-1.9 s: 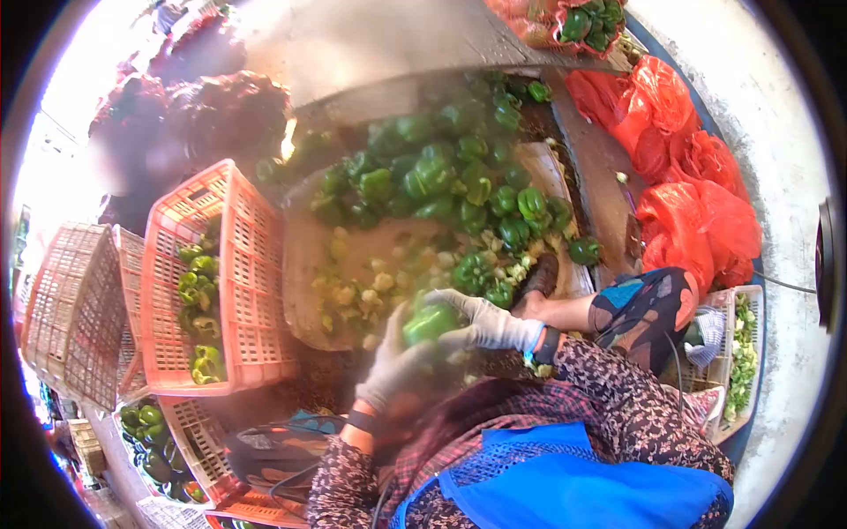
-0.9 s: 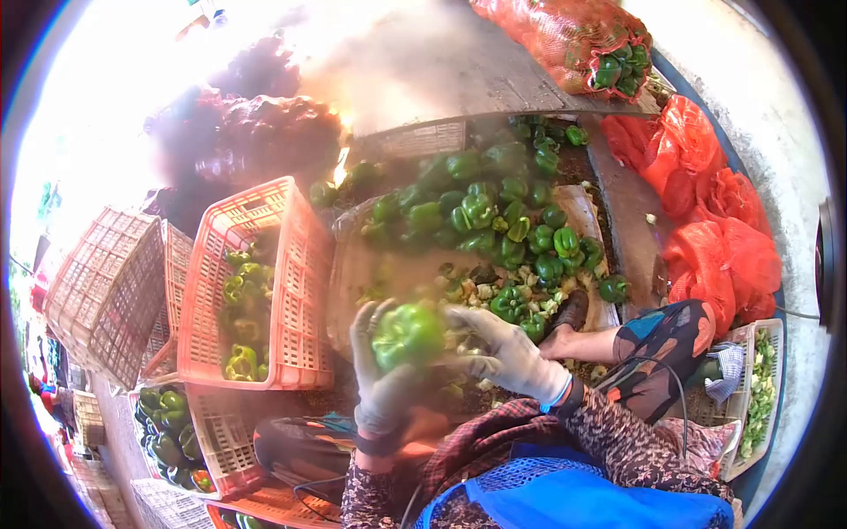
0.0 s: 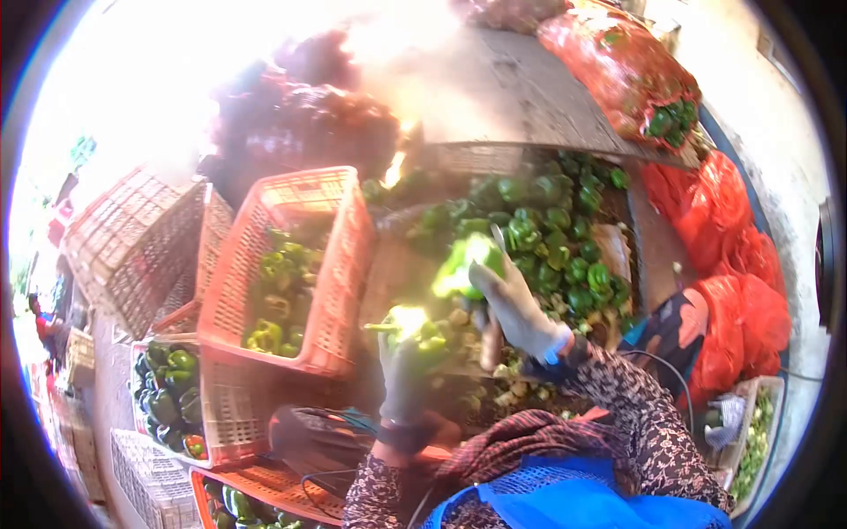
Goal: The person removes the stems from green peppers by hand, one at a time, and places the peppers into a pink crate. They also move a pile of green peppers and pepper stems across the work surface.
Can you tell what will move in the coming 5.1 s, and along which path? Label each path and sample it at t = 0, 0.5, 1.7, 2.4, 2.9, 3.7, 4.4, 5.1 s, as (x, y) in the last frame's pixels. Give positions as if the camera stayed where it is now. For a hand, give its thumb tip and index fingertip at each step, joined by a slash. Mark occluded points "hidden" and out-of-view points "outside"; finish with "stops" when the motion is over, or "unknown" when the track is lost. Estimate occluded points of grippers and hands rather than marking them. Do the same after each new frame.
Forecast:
small curved knife: (500, 242) (417, 316) hidden hidden hidden hidden hidden (432, 333)
green bell pepper: (437, 302) (411, 329) (530, 331) hidden hidden hidden hidden hidden
green bell pepper: (540, 324) (540, 324) (540, 324) (540, 324) (543, 318) (420, 301) (409, 306) (419, 354)
left hand: (428, 342)/(418, 316) (432, 352)/(386, 305) (518, 323)/(538, 327) (384, 272)/(405, 263) (496, 300)/(496, 300) (436, 315)/(409, 276) (411, 322)/(385, 277) (422, 368)/(415, 339)
right hand: (464, 271)/(462, 247) (405, 353)/(403, 325) (543, 347)/(525, 319) (536, 375)/(525, 360) (560, 335)/(566, 321) (478, 326)/(466, 328) (445, 376)/(443, 377) (431, 382)/(417, 360)

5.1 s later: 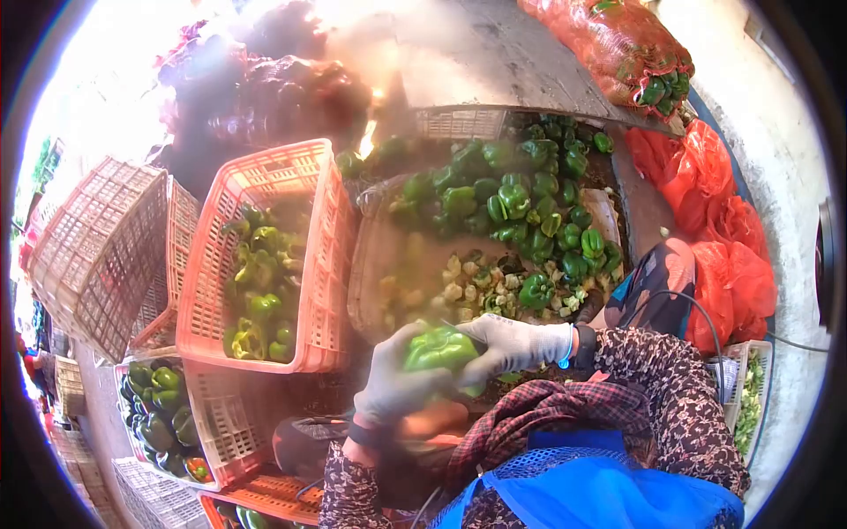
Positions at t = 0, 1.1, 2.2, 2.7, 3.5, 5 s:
green bell pepper: (441, 353) (262, 291) hidden hidden hidden hidden
green bell pepper: (536, 292) hidden (537, 278) (511, 222) (485, 246) (289, 316)
left hand: (447, 368)/(432, 334) (238, 290)/(253, 282) (470, 288)/(459, 268) (500, 253)/(468, 224) (478, 281)/(424, 240) (318, 306)/(276, 276)
right hand: (460, 383)/(437, 359) (281, 312)/(269, 270) (535, 297)/(545, 266) (509, 248)/(509, 214) (463, 320)/(459, 329) (260, 195)/(281, 125)

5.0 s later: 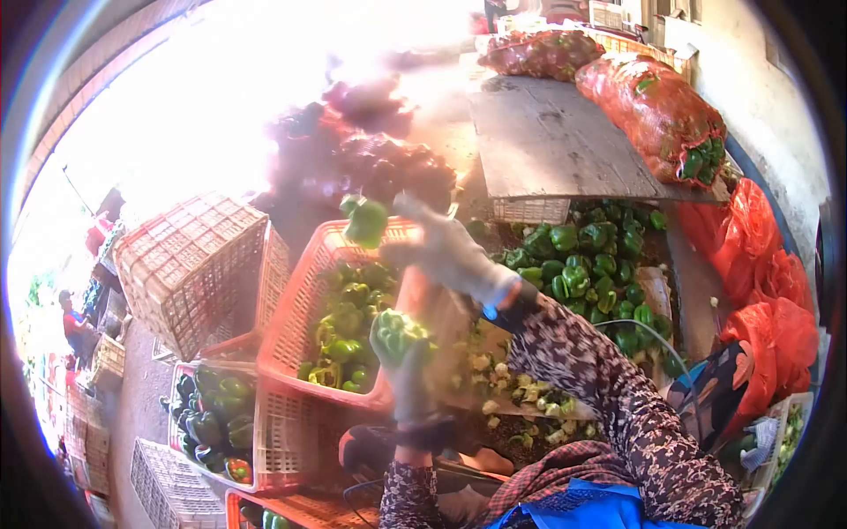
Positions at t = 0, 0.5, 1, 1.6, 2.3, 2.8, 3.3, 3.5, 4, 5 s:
small curved knife: hidden hidden hidden hidden (564, 408) hidden hidden hidden (551, 304) hidden
green bell pepper: (400, 337) (473, 349) (404, 315) hidden hidden hidden hidden hidden hidden hidden
long-stemmed green bell pepper: (572, 308) (572, 308) (572, 308) (569, 284) (517, 336) (516, 336) (538, 357) (545, 381) (540, 349) (496, 347)
left hand: (415, 339)/(383, 316) (485, 367)/(475, 338) (393, 296)/(392, 289) (537, 299)/(530, 279) (517, 330)/(502, 309) (535, 351)/(489, 321) (554, 366)/(525, 331) (561, 381)/(541, 357) (414, 327)/(411, 312) (480, 358)/(486, 349)
right hand: (391, 255)/(405, 210) (479, 365)/(470, 350) (551, 344)/(553, 326) (579, 278)/(579, 280) (578, 420)/(559, 423) (541, 375)/(540, 366) (544, 387)/(545, 338) (546, 400)/(543, 363) (543, 354)/(542, 319) (500, 361)/(512, 313)

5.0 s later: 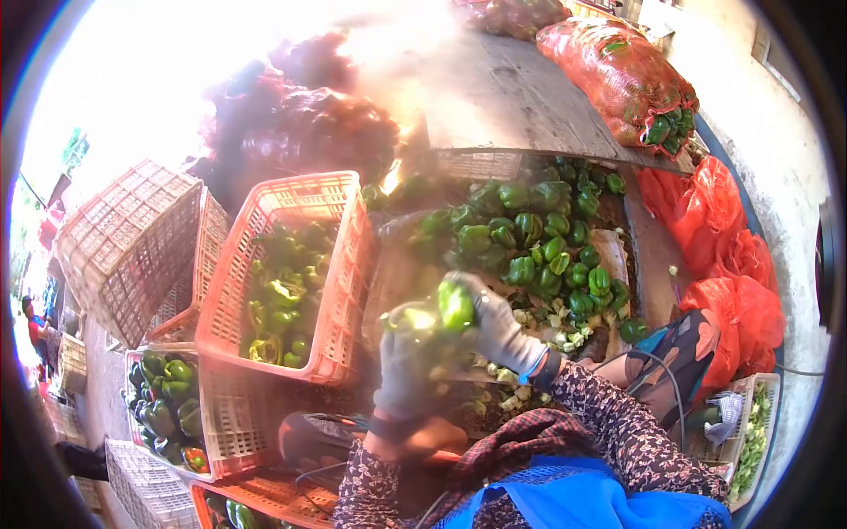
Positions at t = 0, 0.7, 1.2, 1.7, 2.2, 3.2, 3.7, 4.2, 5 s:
small curved knife: hidden hidden hidden hidden hidden (567, 239) (527, 236) (541, 230) (516, 261)
green pepper piece: hidden hidden (541, 251) (520, 234) (458, 262) hidden hidden hidden hidden
green pepper piece: hidden hidden hidden hidden (547, 239) (560, 245) (499, 234) hidden hidden
left hand: (414, 330)/(422, 317) (440, 284)/(443, 272) (476, 233)/(472, 236) (490, 273)/(489, 276) (459, 259)/(460, 256) (496, 276)/(497, 276) (489, 243)/(489, 247) (458, 233)/(464, 230) (521, 282)/(515, 277)
right hand: (440, 330)/(451, 276) (725, 171)/(714, 127) (557, 259)/(548, 245) (520, 248)/(519, 238) (515, 256)/(516, 250) (565, 250)/(568, 245) (536, 249)/(534, 241) (528, 248)/(524, 236) (510, 267)/(501, 271)

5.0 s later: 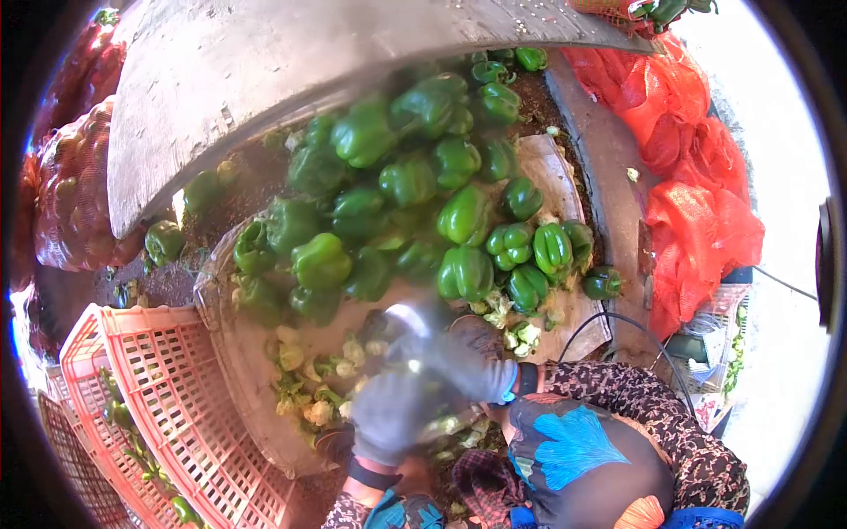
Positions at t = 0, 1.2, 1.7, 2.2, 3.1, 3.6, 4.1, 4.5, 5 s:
small curved knife: (410, 320) (406, 283) (410, 372) (384, 357) hidden hidden (425, 315) (422, 322) hidden
green bell pepper: (421, 259) (368, 348) (361, 363) (412, 393) (422, 378) (411, 378) (439, 345) (438, 348) (410, 411)
left hand: (437, 388)/(423, 391) (380, 368)/(357, 336) (360, 381)/(327, 351) (416, 406)/(403, 377) (420, 393)/(423, 366) (431, 384)/(430, 367) (331, 387)/(346, 381) (425, 418)/(408, 394) (403, 422)/(394, 391)
right hand: (404, 352)/(390, 351) (421, 341)/(411, 325) (422, 383)/(426, 375) (425, 415)/(394, 364) (439, 396)/(408, 354) (442, 376)/(423, 359) (426, 370)/(425, 337) (428, 372)/(426, 337) (416, 419)/(387, 376)

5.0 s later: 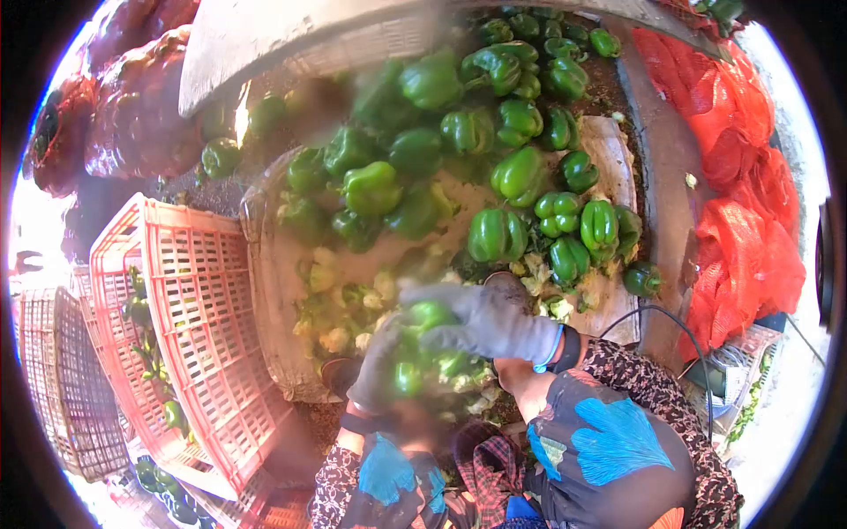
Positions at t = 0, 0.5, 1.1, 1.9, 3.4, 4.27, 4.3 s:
green bell pepper: (423, 337) (266, 375) hidden hidden hidden hidden hidden
large ribbed green bell pepper: (496, 235) (496, 235) (427, 283) (376, 291) (192, 488) outside outside
left hand: (414, 353)/(413, 322) (276, 357)/(263, 338) (391, 329)/(350, 272) (391, 314)/(329, 272) outside/(151, 479) outside unknown
right hand: (427, 345)/(410, 299) (492, 268)/(489, 234) (459, 298)/(440, 233) (437, 337)/(449, 331) unknown

